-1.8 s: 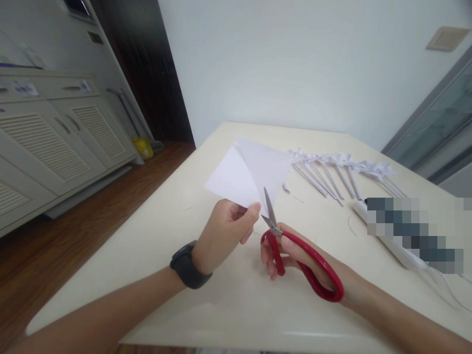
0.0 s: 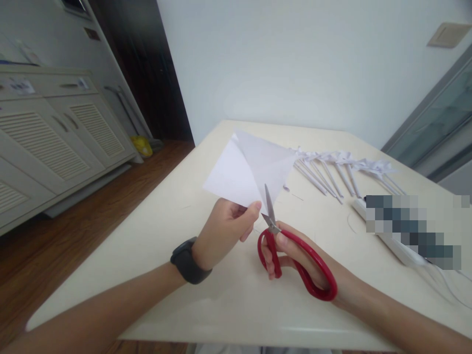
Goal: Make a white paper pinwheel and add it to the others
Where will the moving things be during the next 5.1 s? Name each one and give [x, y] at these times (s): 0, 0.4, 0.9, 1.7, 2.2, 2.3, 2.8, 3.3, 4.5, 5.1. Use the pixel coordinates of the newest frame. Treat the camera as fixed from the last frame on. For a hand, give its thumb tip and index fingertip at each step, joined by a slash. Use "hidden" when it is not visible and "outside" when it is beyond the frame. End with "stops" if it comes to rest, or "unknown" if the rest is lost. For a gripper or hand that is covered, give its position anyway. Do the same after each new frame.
white square paper: [250, 172] [250, 171] [250, 172] [250, 172] [251, 171] [251, 171] [253, 171] [255, 172] [256, 178] [258, 178]
left hand: [259, 203]/[242, 236] [259, 203]/[242, 236] [259, 203]/[242, 234] [259, 204]/[242, 235] [259, 204]/[242, 235] [259, 204]/[242, 235] [261, 205]/[242, 238] [262, 207]/[244, 239] [265, 211]/[248, 240] [265, 210]/[248, 240]
right hand: [282, 234]/[286, 255] [282, 235]/[284, 257] [282, 235]/[281, 259] [284, 234]/[277, 259] [278, 236]/[278, 259] [280, 235]/[278, 259] [281, 236]/[280, 258] [282, 237]/[283, 258] [284, 232]/[279, 256] [280, 233]/[279, 254]

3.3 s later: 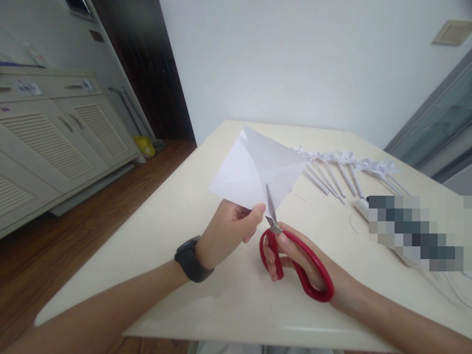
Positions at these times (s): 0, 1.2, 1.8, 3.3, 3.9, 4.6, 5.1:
white square paper: [257, 172] [258, 178] [260, 178] [257, 182] [260, 181] stops

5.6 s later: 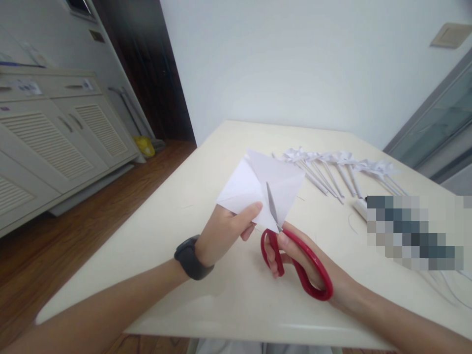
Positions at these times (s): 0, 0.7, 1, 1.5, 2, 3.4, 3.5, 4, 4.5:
left hand: [259, 203]/[244, 228] [261, 205]/[244, 230] [260, 205]/[245, 230] [261, 206]/[248, 231] [262, 207]/[247, 233] [265, 211]/[249, 239] stops
right hand: [278, 238]/[282, 254] [282, 234]/[279, 256] [279, 236]/[281, 255] [286, 232]/[271, 254] [286, 231]/[271, 251] [286, 230]/[267, 245] stops

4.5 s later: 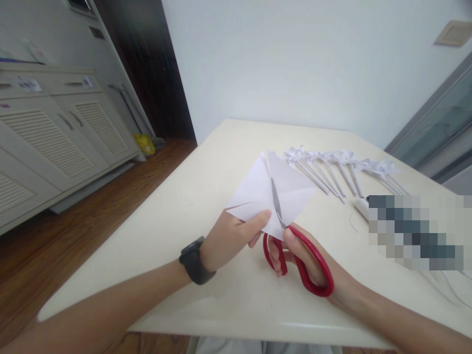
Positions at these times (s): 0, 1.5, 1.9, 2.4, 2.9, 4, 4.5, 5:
white square paper: [269, 191] [246, 171] [254, 192] [263, 206] [267, 201] [275, 183] [271, 179] [252, 162]
red-handled scissors: [285, 231] [275, 235] [302, 200] [305, 199] [304, 200] [314, 198] [311, 202] [282, 229]
left hand: [269, 213]/[251, 241] [252, 190]/[241, 204] [251, 201]/[243, 203] [256, 215]/[257, 214] unknown
right hand: [290, 230]/[270, 245] [291, 232]/[274, 258] [313, 195]/[293, 216] [298, 209]/[301, 216] [292, 217]/[299, 218] [296, 212]/[305, 219] [297, 213]/[301, 225] [291, 229]/[277, 249]

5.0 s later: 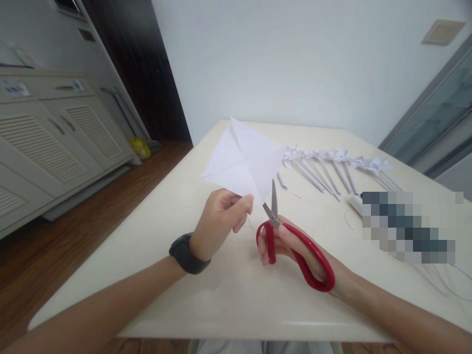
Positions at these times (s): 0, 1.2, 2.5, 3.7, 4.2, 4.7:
white square paper: [246, 161] [256, 168] stops
left hand: [252, 197]/[239, 224] [260, 204]/[245, 232] [260, 204]/[244, 236] [259, 204]/[243, 235] [260, 205]/[244, 237] [260, 206]/[243, 238]
right hand: [284, 226]/[271, 246] [282, 229]/[277, 251] [284, 228]/[280, 255] [279, 229]/[281, 252] [281, 228]/[285, 252] [284, 231]/[276, 252]

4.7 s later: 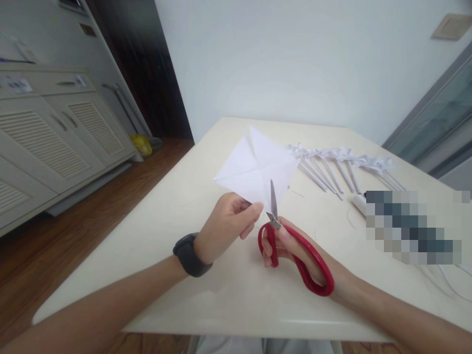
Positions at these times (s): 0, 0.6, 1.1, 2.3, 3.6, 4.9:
white square paper: [257, 168] [261, 169] [262, 171] [262, 173] [258, 178] [263, 181]
right hand: [287, 230]/[279, 251] [287, 228]/[279, 249] [288, 228]/[279, 251] [279, 232]/[283, 246] stops

